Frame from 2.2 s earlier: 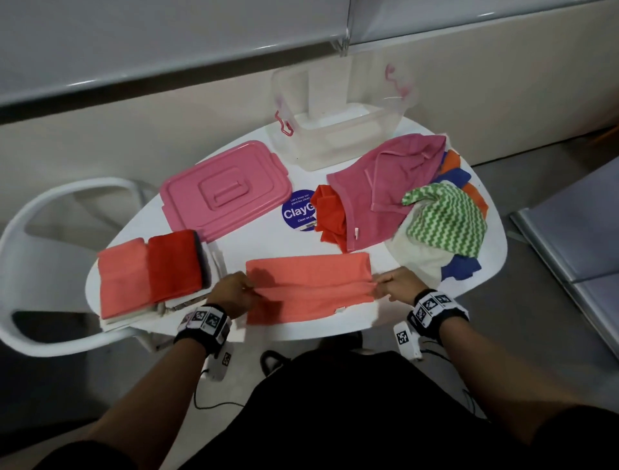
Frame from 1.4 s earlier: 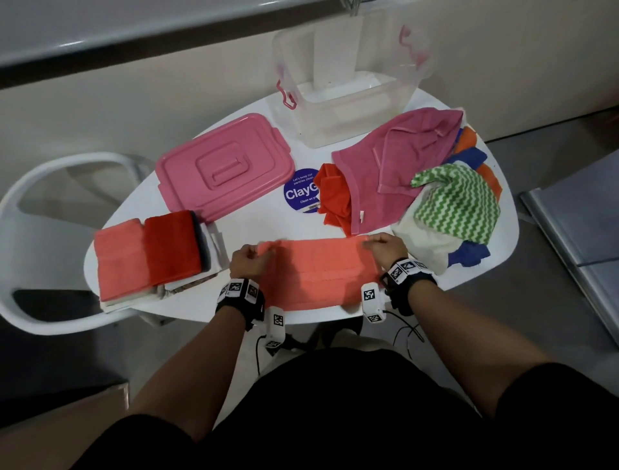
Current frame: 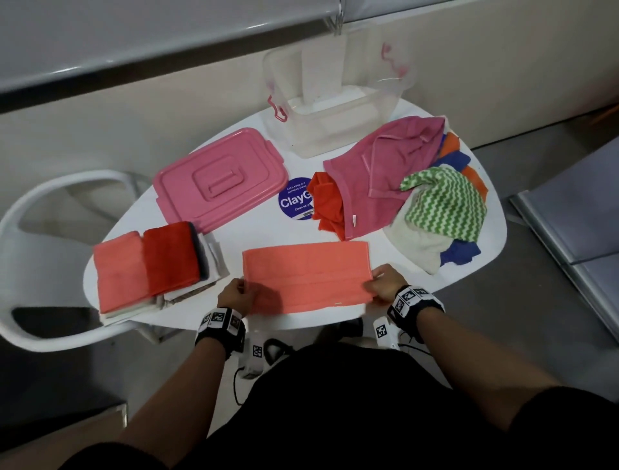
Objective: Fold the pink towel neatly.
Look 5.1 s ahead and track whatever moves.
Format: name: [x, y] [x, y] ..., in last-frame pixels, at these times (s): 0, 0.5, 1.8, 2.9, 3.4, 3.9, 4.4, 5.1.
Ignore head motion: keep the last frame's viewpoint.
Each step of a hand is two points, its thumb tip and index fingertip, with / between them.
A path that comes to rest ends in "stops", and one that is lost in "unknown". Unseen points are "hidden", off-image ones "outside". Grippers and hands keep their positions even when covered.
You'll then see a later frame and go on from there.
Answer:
coral pink towel: [308, 277] [305, 282] [317, 275] [309, 274] [314, 273] [314, 267] [318, 258] [322, 255]
left hand: [258, 288]/[250, 287] [245, 280]/[243, 288] [284, 268]/[294, 242] [274, 266]/[272, 274] [282, 263]/[280, 268] [282, 269]/[271, 266] [295, 268]/[291, 263] [293, 247]/[289, 258]
right hand: [364, 288]/[370, 282] [356, 289]/[357, 282] [308, 301]/[317, 286] [300, 298]/[312, 301] [317, 296]/[317, 288] [307, 315]/[307, 291] [335, 263]/[338, 261] [346, 245]/[351, 245]

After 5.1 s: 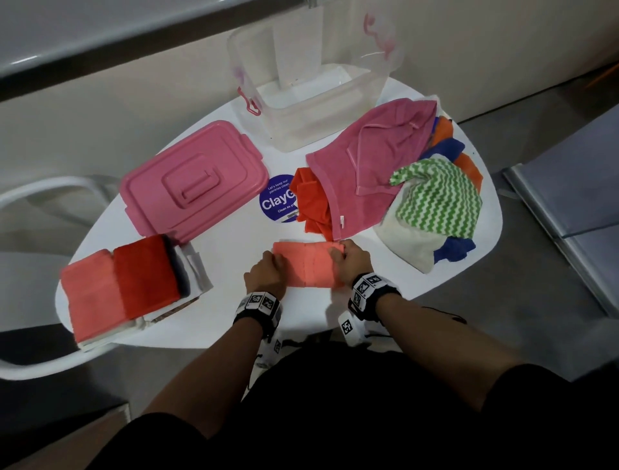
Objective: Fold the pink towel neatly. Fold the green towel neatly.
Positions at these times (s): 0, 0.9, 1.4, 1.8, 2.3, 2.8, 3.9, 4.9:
coral pink towel: [309, 264] [302, 270] [248, 271] [106, 280] [79, 294] [88, 293] stops
green and white zigzag towel: [440, 197] [440, 197] [440, 197] [440, 197] [440, 197] [440, 197] [440, 197] [382, 209]
left hand: [278, 254]/[275, 265] [294, 240]/[273, 237] [248, 282]/[246, 275] [92, 299]/[79, 282] [71, 312]/[61, 292] [115, 287]/[106, 263] [302, 259]/[306, 255] [389, 206]/[388, 178]
right hand: [334, 248]/[339, 246] [298, 272]/[295, 259] [242, 247]/[246, 246] [117, 264]/[121, 255] [102, 274]/[86, 236] [126, 289]/[127, 259] [377, 237]/[386, 220] [405, 168]/[384, 188]

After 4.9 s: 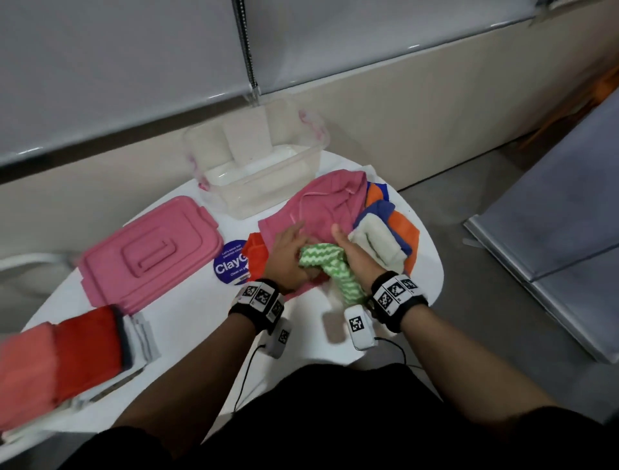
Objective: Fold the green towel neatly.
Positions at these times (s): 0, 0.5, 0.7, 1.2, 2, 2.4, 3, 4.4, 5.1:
green and white zigzag towel: [334, 266] [261, 293] [247, 310] [248, 343] [247, 359] [250, 344] [253, 345] [243, 341] [252, 337]
left hand: [322, 264]/[319, 239] [203, 314]/[196, 310] [170, 342]/[167, 337] [177, 340]/[171, 343] [181, 346]/[185, 360] [197, 360]/[190, 354] [212, 396]/[208, 391] [169, 343]/[169, 348] [207, 351]/[189, 336]
right hand: [325, 231]/[316, 248] [257, 280]/[261, 288] [253, 283]/[255, 300] [266, 306]/[264, 305] [257, 345]/[258, 358] [268, 329]/[265, 316] [280, 351]/[273, 334] [253, 346]/[252, 314] [270, 342]/[263, 318]

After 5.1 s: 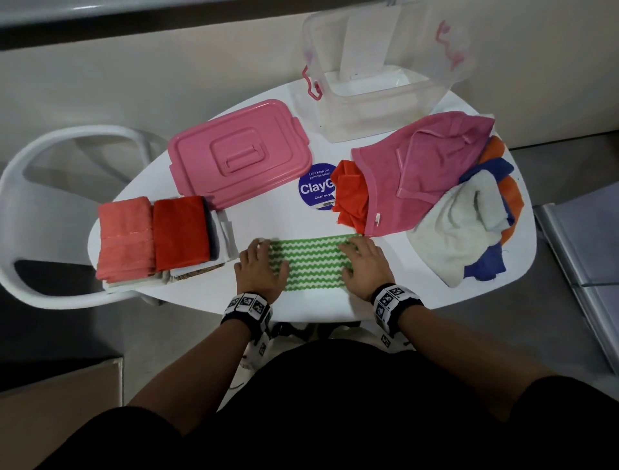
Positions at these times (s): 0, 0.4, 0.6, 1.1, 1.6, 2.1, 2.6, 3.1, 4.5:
green and white zigzag towel: [310, 263] [311, 269] [304, 270] [321, 261] [336, 258] [341, 259] [339, 264] [288, 253] [184, 227]
left hand: [287, 265]/[269, 246] [280, 273]/[270, 268] [279, 269]/[264, 263] [299, 241]/[301, 246] [322, 247]/[316, 244] [337, 278]/[328, 265] [329, 259]/[309, 264] [278, 249]/[265, 232] [188, 228]/[183, 204]
right hand: [346, 272]/[342, 249] [352, 276]/[340, 254] [341, 275]/[333, 255] [326, 270]/[325, 262] [353, 254]/[354, 249] [358, 252]/[360, 254] [357, 265]/[359, 254] [296, 257]/[294, 251] [206, 248]/[223, 236]

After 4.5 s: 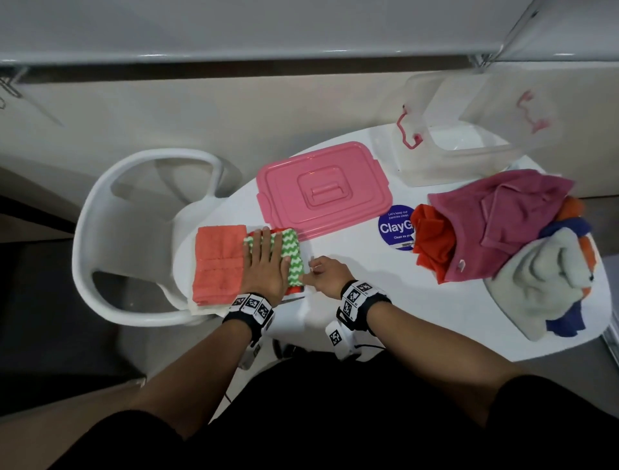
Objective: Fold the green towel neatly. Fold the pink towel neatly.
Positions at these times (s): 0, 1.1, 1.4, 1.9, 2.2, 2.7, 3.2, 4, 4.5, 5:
pink towel with white tag: [474, 228] [487, 214] [520, 209] [526, 198] [506, 159] [454, 124] [441, 128] [390, 327] [389, 318] [382, 313]
left hand: [286, 257]/[277, 233] [463, 232]/[473, 208] [468, 229]/[480, 189] [554, 76]/[544, 84] [524, 100]/[512, 109] [417, 27]/[423, 35] [379, 118]/[387, 129] [367, 342]/[355, 353] [352, 303]/[340, 305] [337, 291]/[329, 291]
right hand: [297, 278]/[308, 266] [471, 244]/[471, 243] [510, 219]/[516, 216] [561, 185]/[587, 154] outside [617, 46]/outside [578, 158]/[571, 140] [443, 335]/[443, 339] [449, 296]/[446, 303] [446, 283]/[439, 288]

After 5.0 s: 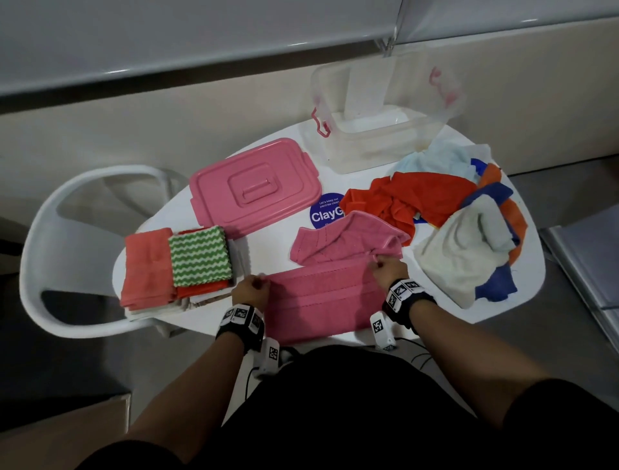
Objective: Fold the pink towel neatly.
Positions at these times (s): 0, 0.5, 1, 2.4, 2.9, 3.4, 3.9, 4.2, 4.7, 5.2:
pink towel with white tag: [321, 299] [322, 303] [322, 313] [339, 309] [350, 311] [351, 310] [359, 309] [362, 301] [377, 308] [384, 307]
left hand: [268, 282]/[263, 284] [275, 293]/[259, 297] [271, 298]/[269, 297] [312, 295]/[310, 282] [321, 286]/[313, 284] [319, 293]/[307, 287] [336, 285]/[327, 279] [343, 290]/[347, 277] [362, 279]/[353, 282] [377, 288]/[354, 286]
right hand: [374, 263]/[370, 268] [357, 285]/[375, 293] [357, 305]/[359, 292] [324, 315]/[328, 315] [346, 316]/[347, 311] [329, 326]/[339, 321] [312, 341]/[335, 315] [357, 321]/[358, 308] [394, 316]/[397, 317] [405, 316]/[407, 314]

